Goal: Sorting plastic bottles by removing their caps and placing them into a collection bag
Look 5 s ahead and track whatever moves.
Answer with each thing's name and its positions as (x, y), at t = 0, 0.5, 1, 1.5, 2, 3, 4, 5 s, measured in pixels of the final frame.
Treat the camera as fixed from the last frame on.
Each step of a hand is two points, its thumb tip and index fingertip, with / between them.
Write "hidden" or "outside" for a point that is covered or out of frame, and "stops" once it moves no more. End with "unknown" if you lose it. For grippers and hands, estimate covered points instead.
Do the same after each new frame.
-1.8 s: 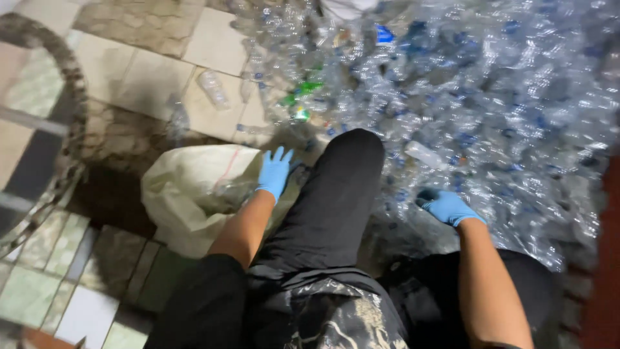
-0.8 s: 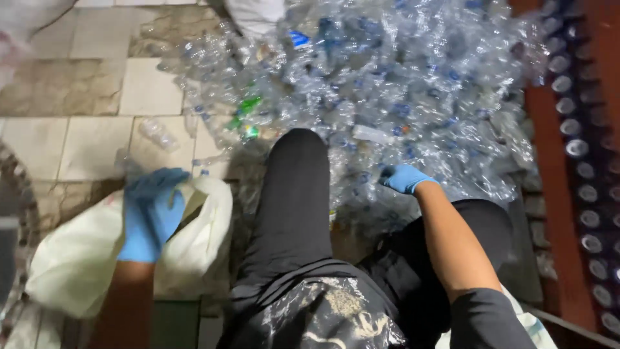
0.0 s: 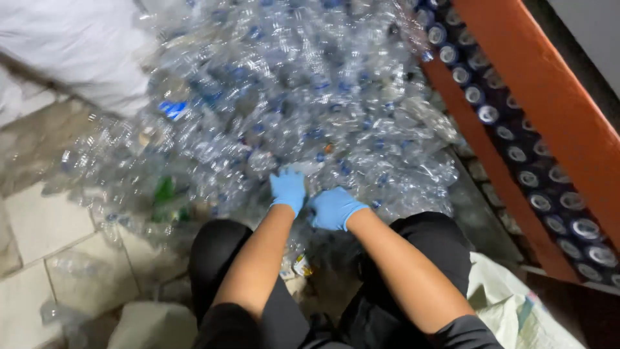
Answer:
small frosted white plastic bottle: (303, 170) (305, 168) (309, 162) (311, 178) (313, 200) (313, 187) (313, 179) (316, 202)
left hand: (299, 183)/(299, 175) (292, 170)/(292, 168) (303, 183)/(288, 166) (322, 203)/(310, 189) (335, 224)/(328, 232) (321, 213)/(322, 201) (320, 200)/(309, 184) (324, 243)/(319, 217)
right hand: (308, 220)/(315, 214) (313, 199)/(321, 195) (306, 156)/(308, 132) (300, 166)/(302, 164) (294, 207)/(291, 199) (298, 183)/(298, 175) (298, 166)/(303, 166) (300, 205)/(299, 196)

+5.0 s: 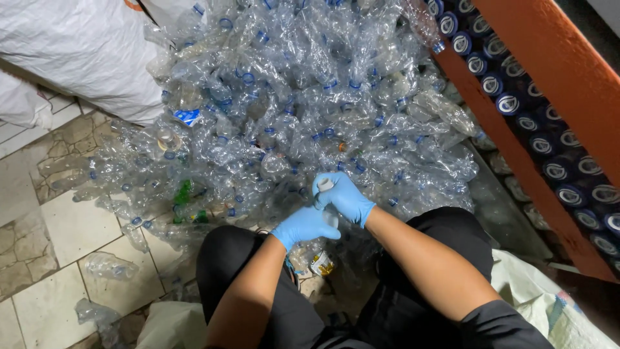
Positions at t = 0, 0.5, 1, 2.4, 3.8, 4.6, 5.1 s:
small frosted white plastic bottle: (328, 202) (331, 193) (336, 161) (332, 208) (156, 328) hidden hidden
left hand: (339, 242)/(333, 216) (347, 226)/(335, 212) (324, 194)/(326, 156) (333, 247)/(348, 222) (170, 339)/(146, 330) outside (201, 281)/(168, 254)
right hand: (313, 205)/(311, 196) (318, 195)/(314, 184) (333, 138)/(337, 142) (312, 215)/(314, 207) (313, 170)/(303, 167) (334, 211)/(344, 195) (337, 218)/(336, 195)

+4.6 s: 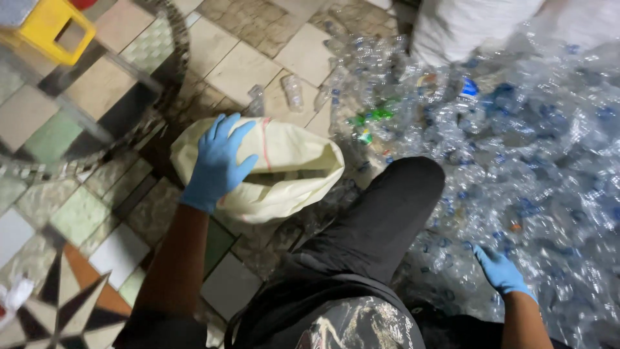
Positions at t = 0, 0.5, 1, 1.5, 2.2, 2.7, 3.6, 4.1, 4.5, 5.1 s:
clear crumpled plastic bottle: hidden hidden hidden (474, 171) (524, 219) (515, 243) (514, 215) (493, 244) (503, 247) (517, 235)
left hand: (256, 158)/(251, 123) (440, 165)/(457, 132) (454, 197)/(478, 177) (468, 183)/(474, 171) (483, 238)/(513, 207) (478, 269)/(489, 257) (482, 219)/(515, 191) (452, 268)/(481, 265) (483, 268)/(492, 272) (500, 252)/(542, 227)
right hand: (473, 244)/(478, 246) (465, 249)/(476, 239) (465, 244)/(466, 235) (471, 244)/(475, 234) (561, 219)/(566, 199) (538, 233)/(530, 220) (552, 205)/(554, 208) (498, 226)/(504, 221) (511, 230)/(508, 227) (553, 220)/(551, 223)

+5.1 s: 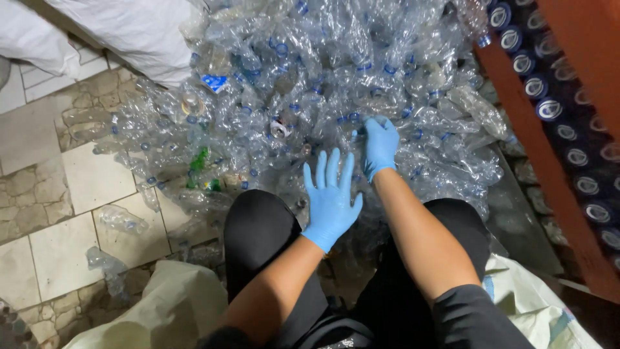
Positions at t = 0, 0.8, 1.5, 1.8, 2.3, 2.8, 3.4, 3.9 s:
clear crumpled plastic bottle: (360, 155) (337, 179) (345, 208) (344, 179) (341, 174) (342, 172) (350, 200) (350, 233)
left hand: (357, 195)/(352, 155) (340, 207)/(341, 193) (349, 243)/(347, 233) (360, 211)/(360, 203) (328, 175)/(328, 175) (345, 187)/(343, 184) (362, 229)/(364, 226) (367, 251)/(358, 253)
right hand: (366, 119)/(367, 121) (325, 161)/(326, 153) (333, 206)/(331, 196) (326, 162)/(321, 147) (335, 144)/(356, 134) (331, 163)/(331, 150) (331, 207)/(332, 194) (336, 233)/(338, 225)

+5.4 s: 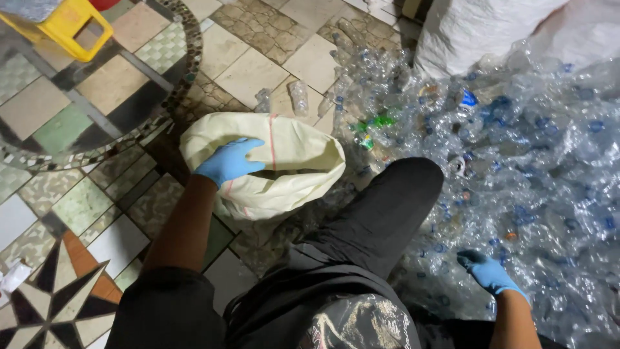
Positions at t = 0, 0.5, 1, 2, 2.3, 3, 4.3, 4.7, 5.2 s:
clear plastic bottle with blue neck ring: hidden hidden hidden (530, 221) (534, 222) (508, 220) (517, 234) (519, 249) (503, 239)
left hand: (262, 165)/(262, 143) (382, 148)/(394, 135) (493, 222)/(509, 197) (515, 201)/(529, 195) (492, 213)/(521, 206) (476, 218)/(513, 197) (504, 246)/(503, 244) (485, 252)/(532, 234) (494, 253)/(504, 230)
right hand: (458, 260)/(457, 253) (450, 250)/(460, 245) (462, 239)/(481, 243) (521, 228)/(510, 225) (532, 218)/(534, 212) (523, 213)/(520, 217) (531, 219)/(528, 220) (568, 234)/(558, 236) (533, 230)/(531, 230)

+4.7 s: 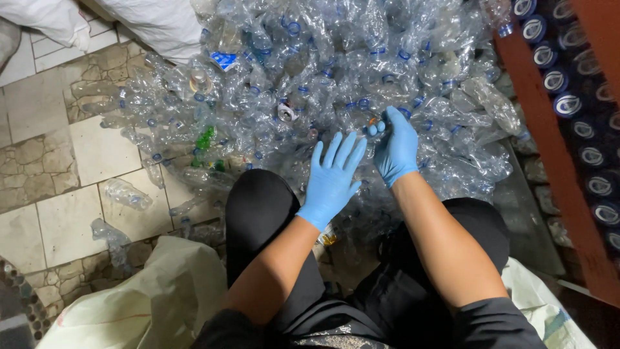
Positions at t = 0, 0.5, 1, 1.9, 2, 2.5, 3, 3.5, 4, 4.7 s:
clear plastic bottle with blue neck ring: (373, 155) (356, 161) (349, 159) (348, 176) (347, 178) (342, 197) (327, 221) (329, 167) (176, 277) hidden
left hand: (358, 182)/(365, 140) (363, 178)/(350, 153) (354, 167)/(353, 177) (351, 172)/(352, 190) (347, 169)/(356, 189) (338, 180)/(351, 197) (338, 237)/(328, 236) (341, 167)/(330, 147) (194, 283)/(158, 262) outside
right hand: (387, 106)/(383, 116) (365, 131)/(365, 132) (347, 148)/(346, 140) (356, 166)/(352, 155) (352, 170)/(349, 161) (355, 196)/(360, 177) (336, 232)/(327, 212) (349, 180)/(346, 130) (351, 189)/(347, 173) (374, 202)/(375, 188)

